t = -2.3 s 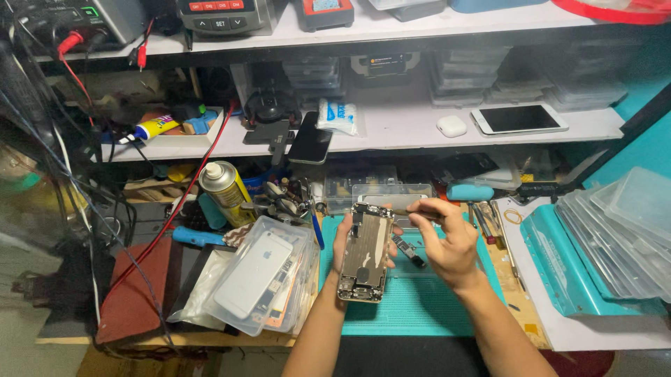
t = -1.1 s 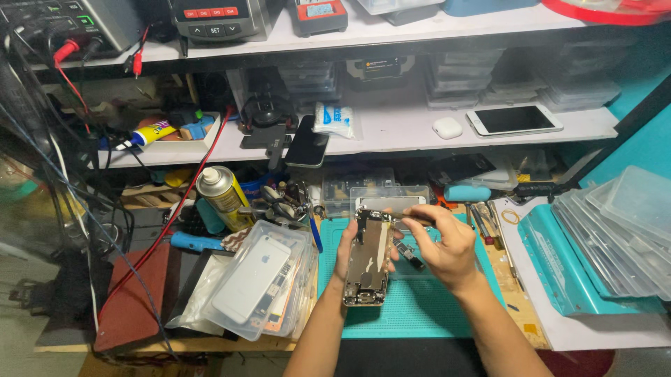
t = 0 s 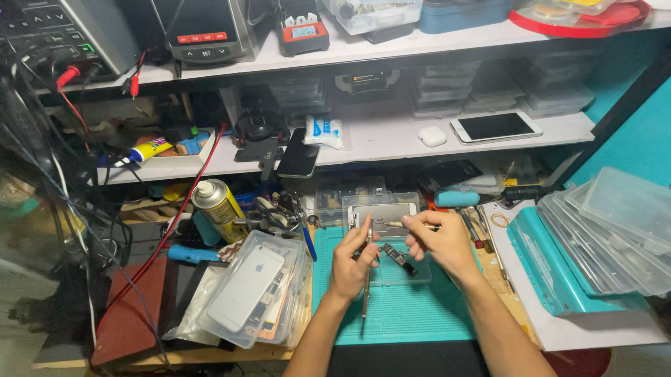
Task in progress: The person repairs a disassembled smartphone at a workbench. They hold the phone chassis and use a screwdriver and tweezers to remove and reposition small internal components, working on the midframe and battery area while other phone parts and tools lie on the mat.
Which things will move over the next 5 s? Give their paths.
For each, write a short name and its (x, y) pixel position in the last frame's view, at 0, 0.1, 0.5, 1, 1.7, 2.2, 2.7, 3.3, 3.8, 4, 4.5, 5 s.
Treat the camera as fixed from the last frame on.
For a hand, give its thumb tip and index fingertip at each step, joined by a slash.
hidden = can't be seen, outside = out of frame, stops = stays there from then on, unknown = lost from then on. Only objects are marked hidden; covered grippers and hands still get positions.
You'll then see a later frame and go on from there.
opened phone chassis: (367, 272) (368, 272) (368, 270) (365, 265) (363, 264) (354, 266) (351, 266) (368, 267) (366, 267) (366, 267) (366, 270) (369, 266)
left hand: (376, 244)/(372, 215) (376, 243)/(372, 215) (371, 239)/(373, 215) (366, 234)/(371, 212) (365, 234)/(369, 212) (332, 230)/(365, 220) (317, 233)/(354, 218) (346, 231)/(379, 220) (345, 231)/(377, 216) (346, 231)/(378, 217) (364, 239)/(374, 219) (366, 233)/(376, 214)
right hand: (406, 224)/(404, 224) (406, 225)/(405, 222) (406, 220)/(403, 219) (402, 218)/(402, 217) (402, 220)/(402, 217) (405, 220)/(407, 211) (396, 234)/(397, 238) (401, 228)/(403, 223) (393, 234)/(390, 227) (392, 235)/(389, 228) (401, 223)/(398, 228) (402, 229)/(398, 221)

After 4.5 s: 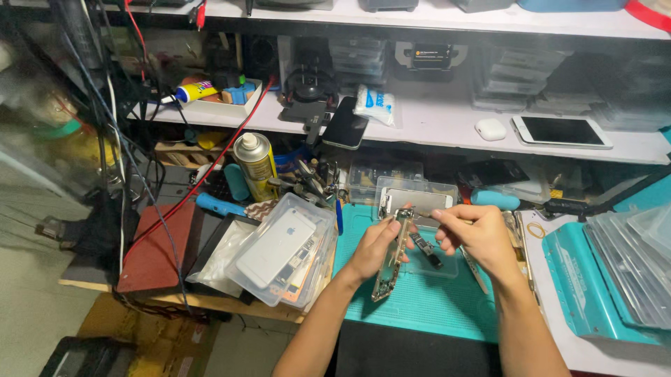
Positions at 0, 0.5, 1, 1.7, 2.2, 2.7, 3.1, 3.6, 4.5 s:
opened phone chassis: (392, 254) (397, 251) (398, 255) (395, 255) (394, 255) (396, 253) (397, 254) (374, 238) (361, 239)
thin gold screwdriver: (442, 218) (450, 218) (450, 221) (447, 221) (445, 222) (449, 220) (451, 221) (465, 220) (421, 219)
left hand: (397, 224)/(408, 206) (402, 218)/(412, 200) (405, 223)/(412, 202) (403, 223)/(413, 205) (402, 224)/(410, 205) (407, 221)/(415, 204) (404, 220)/(417, 208) (354, 201)/(383, 195) (335, 208)/(371, 203)
right hand: (439, 215)/(434, 219) (441, 220)/(437, 212) (443, 218)/(438, 218) (441, 220)/(438, 218) (439, 222)/(437, 218) (444, 218)/(443, 218) (450, 216)/(445, 220) (461, 225)/(459, 215) (416, 223)/(421, 224)

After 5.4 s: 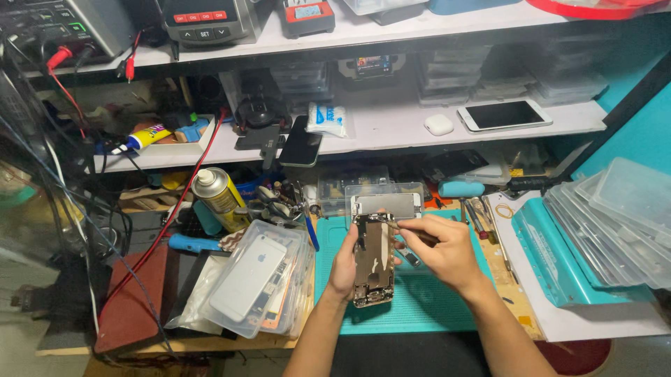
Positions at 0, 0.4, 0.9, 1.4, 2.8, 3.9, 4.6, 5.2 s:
opened phone chassis: (373, 260) (374, 261) (374, 261) (374, 262) (378, 267) (378, 260) (374, 262) (348, 252)
thin gold screwdriver: (416, 232) (416, 232) (415, 232) (414, 231) (418, 222) (419, 222) (418, 221) (449, 219)
left hand: (352, 223)/(386, 209) (355, 225)/(386, 213) (355, 225)/(387, 214) (355, 225)/(386, 212) (389, 239)/(389, 210) (388, 230)/(396, 226) (377, 231)/(392, 238) (323, 222)/(359, 217)
right hand: (405, 233)/(401, 222) (403, 232)/(400, 220) (402, 232)/(397, 222) (402, 231)/(399, 220) (418, 227)/(414, 223) (417, 218)/(412, 224) (414, 222)/(408, 216) (434, 221)/(430, 212)

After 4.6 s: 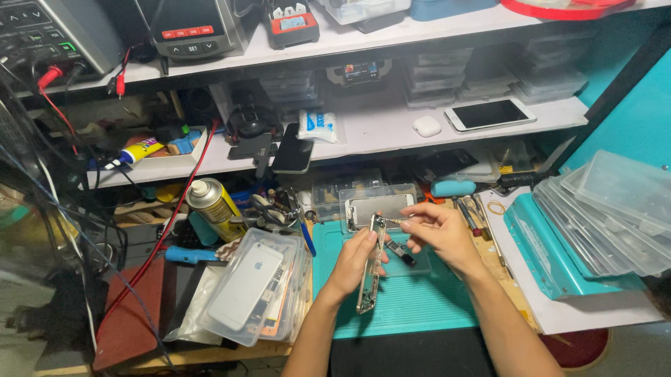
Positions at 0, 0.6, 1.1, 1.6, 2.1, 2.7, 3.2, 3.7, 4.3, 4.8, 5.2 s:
opened phone chassis: (371, 264) (345, 256) (345, 270) (360, 271) (368, 273) (369, 273) (370, 273) (379, 266) (365, 261) stops
thin gold screwdriver: (412, 222) (442, 218) (385, 224) (418, 218) (400, 241) (401, 241) (408, 233) (415, 225) (399, 219) (390, 221) (396, 221)
left hand: (372, 233)/(388, 239) (319, 227)/(354, 221) (319, 238)/(353, 233) (343, 236)/(371, 235) (354, 239)/(373, 221) (357, 239)/(373, 221) (365, 244)/(373, 216) (392, 239)/(380, 197) (367, 231)/(368, 203) stops
right hand: (409, 222)/(402, 217) (428, 221)/(423, 213) (384, 231)/(386, 228) (421, 219)/(421, 216) (390, 242)/(384, 233) (387, 242)/(385, 234) (402, 234)/(397, 229) (408, 226)/(403, 220) (392, 219)/(389, 219) (390, 218)/(385, 220) (392, 225)/(387, 217)

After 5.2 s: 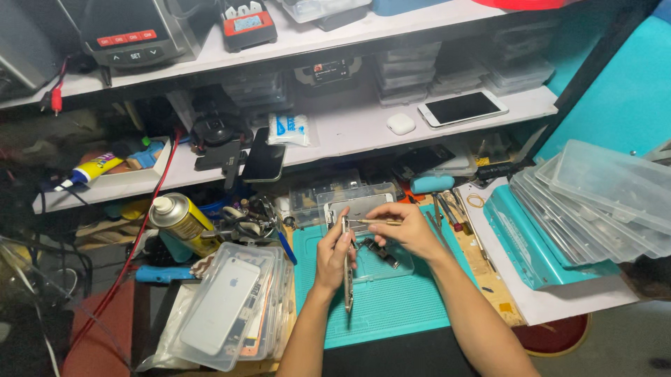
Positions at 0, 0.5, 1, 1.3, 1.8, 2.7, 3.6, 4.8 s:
opened phone chassis: (347, 265) (347, 264) (343, 262) (343, 261) (348, 259) (326, 252) (345, 249) (348, 251)
thin gold screwdriver: (377, 221) (376, 220) (374, 220) (377, 220) (390, 210) (386, 209) (373, 220) (373, 224)
left hand: (348, 234)/(347, 209) (348, 232)/(349, 207) (340, 228)/(346, 207) (340, 227)/(352, 210) (338, 223)/(355, 206) (303, 222)/(335, 214) (334, 215)/(349, 194) (337, 218)/(347, 197)
right hand: (373, 225)/(368, 217) (372, 221)/(368, 218) (373, 221)/(368, 219) (375, 219)/(371, 216) (375, 215)/(379, 208) (380, 213)/(375, 211) (373, 226)/(366, 219) (361, 225)/(355, 217)

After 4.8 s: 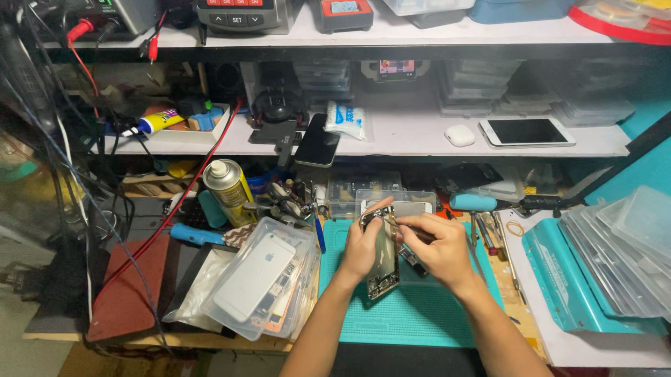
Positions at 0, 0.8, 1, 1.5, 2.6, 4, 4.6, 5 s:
opened phone chassis: (382, 252) (378, 268) (373, 268) (375, 267) (373, 268) (378, 274) (373, 200) (357, 205)
thin gold screwdriver: (415, 230) (415, 229) (409, 229) (411, 229) (417, 234) (412, 220) (429, 205) (448, 226)
left hand: (377, 217)/(390, 199) (389, 252)/(384, 202) (385, 251)/(384, 205) (388, 245)/(391, 206) (382, 242)/(386, 208) (382, 246)/(395, 242) (406, 225)/(413, 213) (382, 213)/(401, 213)
right hand: (403, 229)/(398, 220) (407, 235)/(405, 227) (407, 227)/(403, 230) (409, 230)/(405, 231) (413, 237)/(413, 234) (406, 230)/(412, 242) (419, 204)/(415, 221) (458, 203)/(437, 213)

